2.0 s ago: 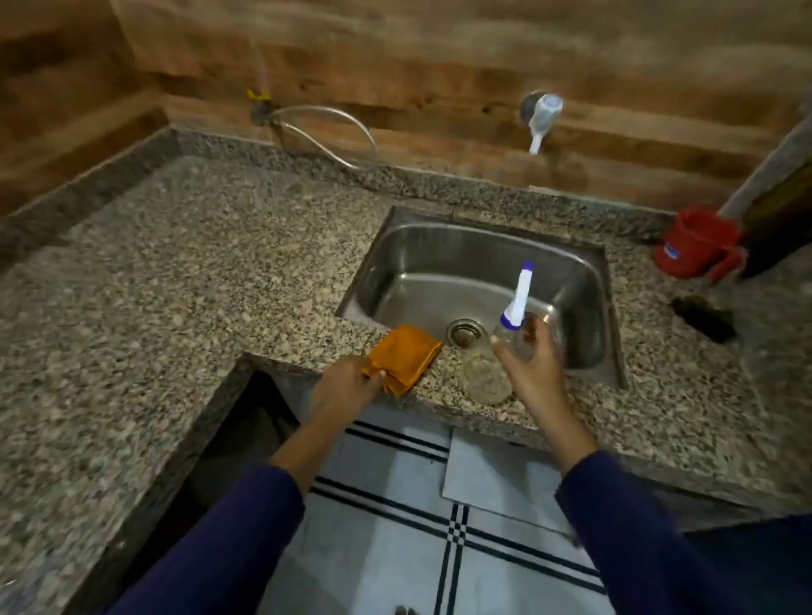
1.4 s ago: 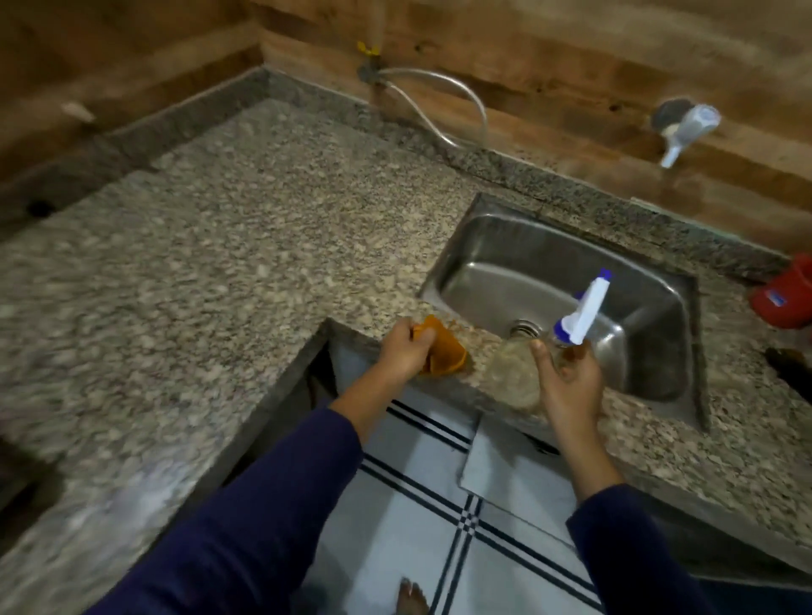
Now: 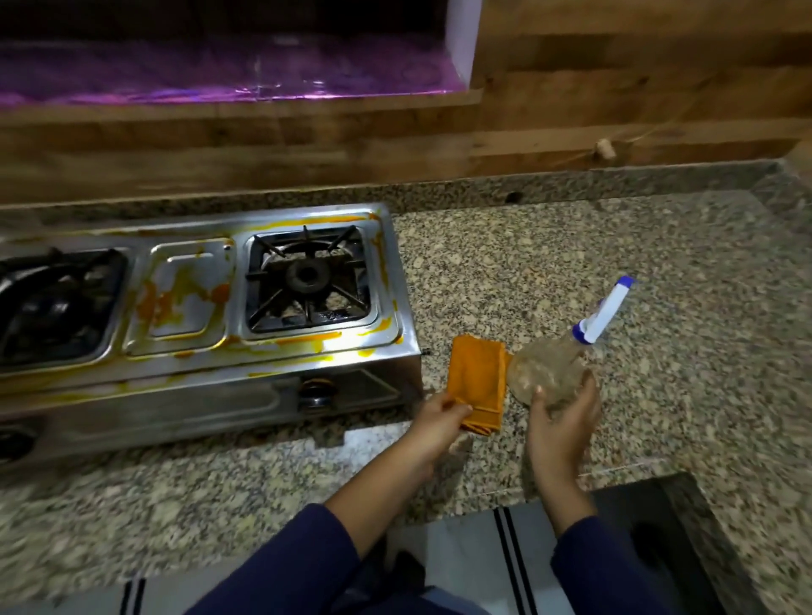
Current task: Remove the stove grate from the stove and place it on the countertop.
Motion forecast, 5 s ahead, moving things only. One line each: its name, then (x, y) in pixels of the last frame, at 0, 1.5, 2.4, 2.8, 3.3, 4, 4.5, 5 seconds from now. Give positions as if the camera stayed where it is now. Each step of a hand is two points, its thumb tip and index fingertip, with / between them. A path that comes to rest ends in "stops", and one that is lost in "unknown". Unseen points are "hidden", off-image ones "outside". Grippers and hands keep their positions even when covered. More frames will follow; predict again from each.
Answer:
orange cloth: (477, 379) (471, 386) (471, 386) (471, 386) (471, 386) (471, 386) (471, 386) (468, 357)
clear spray bottle with white and blue nozzle: (565, 355) (545, 362) stops
black square stove grate: (53, 308) (19, 305) outside outside outside outside outside outside
black square stove grate: (307, 279) (308, 273) (106, 262) outside outside outside outside outside
left hand: (467, 404)/(465, 396) (67, 313)/(46, 332) outside outside outside outside outside (290, 389)/(299, 376)
right hand: (539, 392)/(586, 370) (345, 283)/(347, 283) (149, 271)/(142, 263) outside outside outside (41, 332)/(53, 322) (447, 375)/(455, 363)

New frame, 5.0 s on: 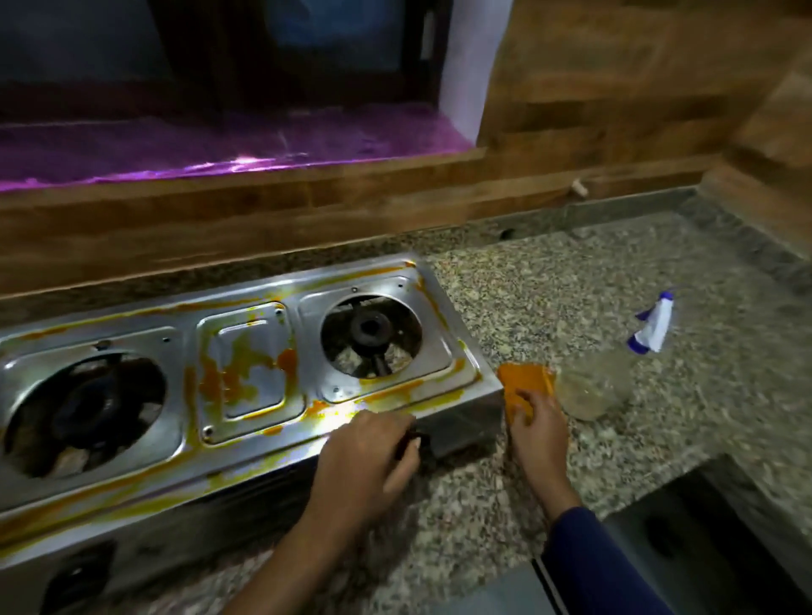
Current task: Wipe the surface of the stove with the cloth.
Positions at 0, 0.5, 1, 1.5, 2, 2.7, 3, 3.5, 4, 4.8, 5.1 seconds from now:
orange cloth: (524, 384) (533, 396) (450, 345) (318, 393) (445, 343) (359, 265) (258, 285) (294, 392) (209, 295) (178, 453) (39, 491)
left hand: (415, 444)/(412, 430) (408, 475)/(407, 446) (380, 498)/(378, 455) (335, 528)/(328, 495) (401, 457)/(395, 416) (403, 440)/(394, 401) (398, 458)/(384, 407) (226, 557)/(195, 502) (173, 589)/(133, 537) outside/(88, 565) outside/(3, 601)
right hand: (520, 404)/(521, 391) (540, 383)/(536, 380) (457, 362)/(460, 329) (291, 433)/(294, 389) (440, 356)/(443, 323) (342, 273)/(346, 251) (256, 312)/(245, 281) (255, 422)/(269, 376) (176, 316)/(185, 284) (112, 516)/(126, 456) outside

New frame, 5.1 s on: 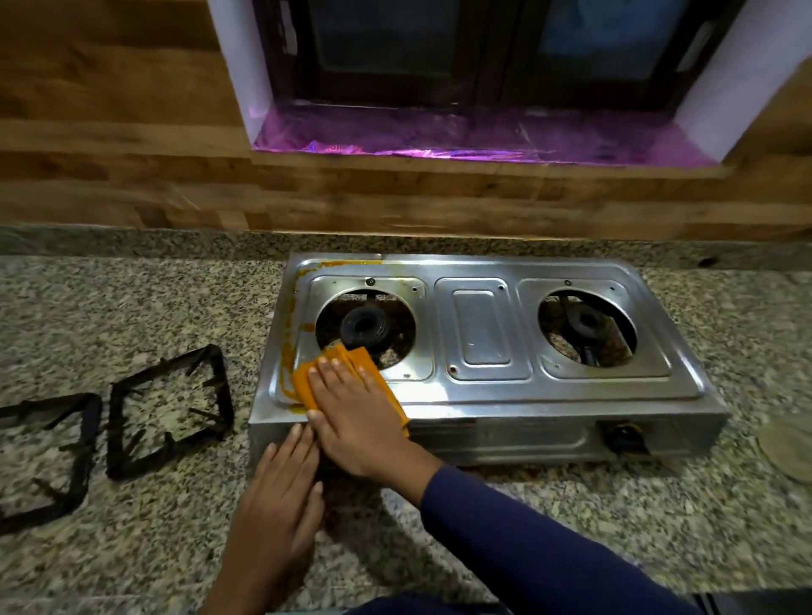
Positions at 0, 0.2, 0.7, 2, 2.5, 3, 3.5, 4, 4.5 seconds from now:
orange cloth: (343, 374) (360, 374) (649, 370) (610, 376) (339, 379) (311, 258) (281, 353) (401, 391) (460, 348)
left hand: (320, 482)/(317, 442) (317, 487)/(311, 437) (390, 491)/(389, 441) (411, 487)/(394, 440) (281, 474)/(256, 428) (250, 465)/(254, 418) (195, 417)/(193, 374) (278, 354)/(288, 328) (278, 355)/(285, 325)
right hand: (314, 405)/(316, 364) (336, 408)/(337, 369) (644, 381)/(665, 360) (586, 378)/(588, 351) (309, 408)/(318, 362) (284, 264)/(309, 243) (253, 381)/(246, 366) (394, 361)/(385, 373) (428, 352)/(448, 329)

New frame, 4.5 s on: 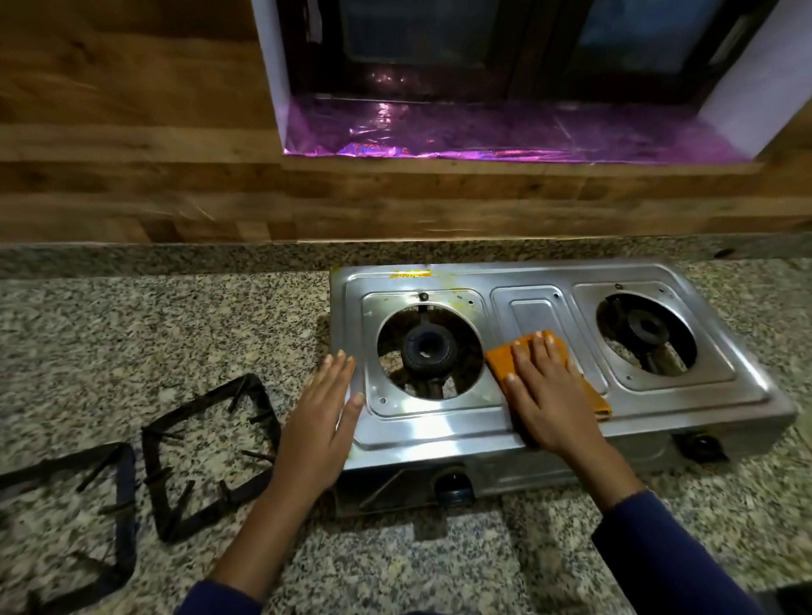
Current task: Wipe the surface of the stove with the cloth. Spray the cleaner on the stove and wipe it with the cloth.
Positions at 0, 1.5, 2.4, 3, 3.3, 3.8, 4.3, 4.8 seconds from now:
orange cloth: (539, 368) (345, 459) (356, 403) (709, 384) (784, 380) outside outside outside
left hand: (360, 394)/(352, 355) (264, 414)/(283, 376) (282, 444)/(303, 400) (516, 456)/(512, 417) (700, 473)/(665, 430) (780, 471)/(744, 421) (764, 471)/(740, 424) (769, 459)/(741, 410)
right hand: (510, 376)/(517, 345) (322, 502)/(309, 481) (324, 428)/(345, 377) (710, 395)/(696, 394) (794, 386)/(782, 388) outside outside outside

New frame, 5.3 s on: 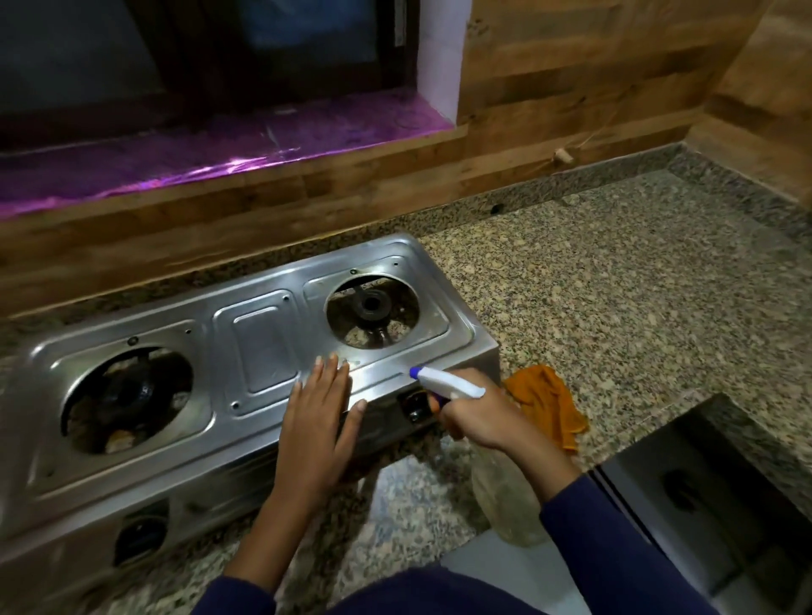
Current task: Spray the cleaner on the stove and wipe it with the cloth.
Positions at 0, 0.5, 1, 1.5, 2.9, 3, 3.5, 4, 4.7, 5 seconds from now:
orange cloth: (547, 403) (547, 403) (547, 403) (547, 403) (547, 403) (547, 403) (547, 403) (541, 405) (444, 327) (310, 367)
clear spray bottle with white and blue nozzle: (495, 463) (377, 500) (296, 525) (308, 480) (551, 429) (555, 395) (536, 294) stops
left hand: (361, 400)/(347, 365) (237, 439)/(218, 405) (97, 506)/(53, 486) (99, 505)/(58, 485) (450, 373)/(427, 339) (450, 371)/(425, 338) (446, 376)/(425, 338) (448, 376)/(426, 340) (316, 425)/(284, 397) (292, 422)/(256, 393)
right hand: (449, 420)/(445, 414) (309, 482)/(284, 473) (193, 502)/(180, 505) (242, 435)/(233, 435) (535, 365)/(526, 345) (553, 342)/(546, 319) (527, 280)/(550, 260) (539, 380)/(531, 370) (398, 337)/(412, 302) (269, 409)/(271, 361)

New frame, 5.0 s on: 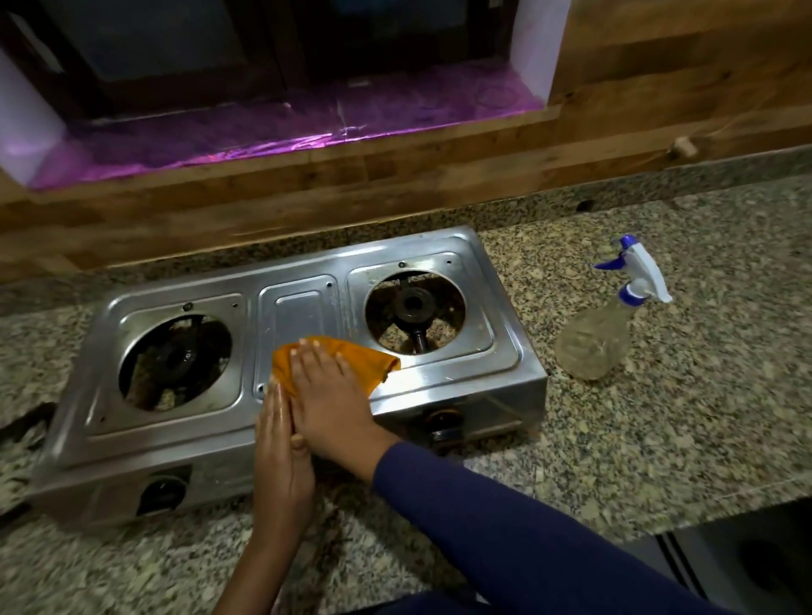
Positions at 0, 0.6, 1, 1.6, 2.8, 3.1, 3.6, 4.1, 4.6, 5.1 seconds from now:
orange cloth: (336, 364) (469, 297) (409, 240) (357, 380) (128, 305) (43, 420) (260, 401) (61, 459) (146, 450) (246, 315)
left hand: (301, 425)/(278, 383) (350, 352)/(328, 326) (348, 349)/(325, 323) (294, 347)/(278, 317) (47, 439)/(45, 411) outside/(35, 417) outside/(58, 386) outside/(53, 393) outside/(63, 393) outside/(49, 397)
right hand: (291, 398)/(302, 349) (466, 300)/(478, 270) (384, 242)/(392, 226) (324, 406)/(321, 363) (111, 313)/(131, 279) (37, 431)/(48, 384) (242, 399)/(276, 365) (33, 469)/(71, 417) (136, 441)/(160, 401) (227, 312)/(262, 279)

